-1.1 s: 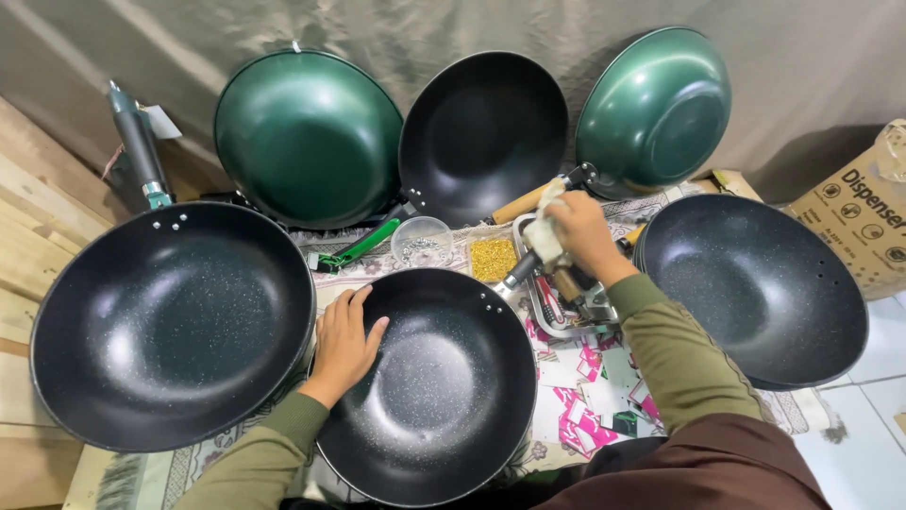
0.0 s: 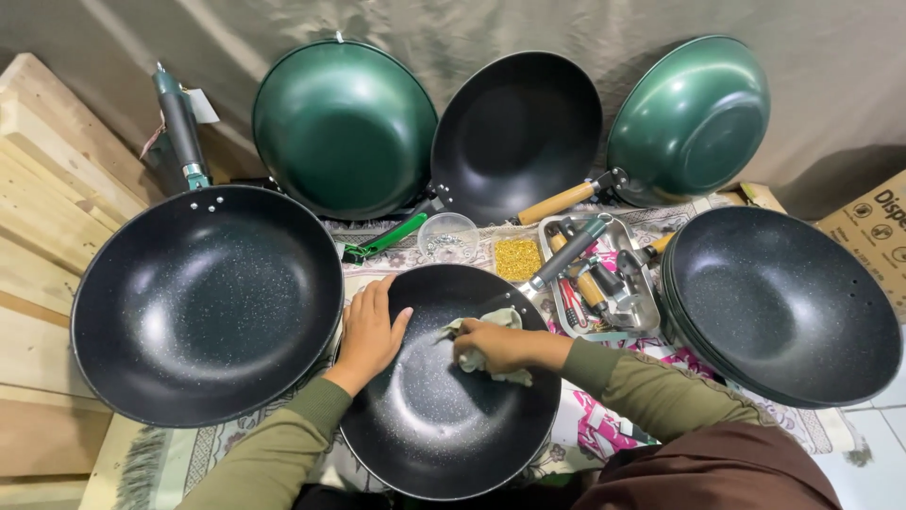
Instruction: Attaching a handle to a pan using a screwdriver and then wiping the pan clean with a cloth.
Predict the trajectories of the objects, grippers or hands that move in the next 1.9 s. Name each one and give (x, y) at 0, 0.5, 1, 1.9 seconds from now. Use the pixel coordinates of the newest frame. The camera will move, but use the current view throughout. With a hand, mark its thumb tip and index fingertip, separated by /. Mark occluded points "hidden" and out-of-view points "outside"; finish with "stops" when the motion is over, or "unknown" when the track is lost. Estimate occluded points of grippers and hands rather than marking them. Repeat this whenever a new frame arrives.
pale crumpled cloth: (494, 347) (416, 303) (509, 424) (503, 444)
right hand: (495, 366)/(460, 363) (423, 320)/(411, 295) (510, 424)/(487, 434) (519, 454)/(476, 456)

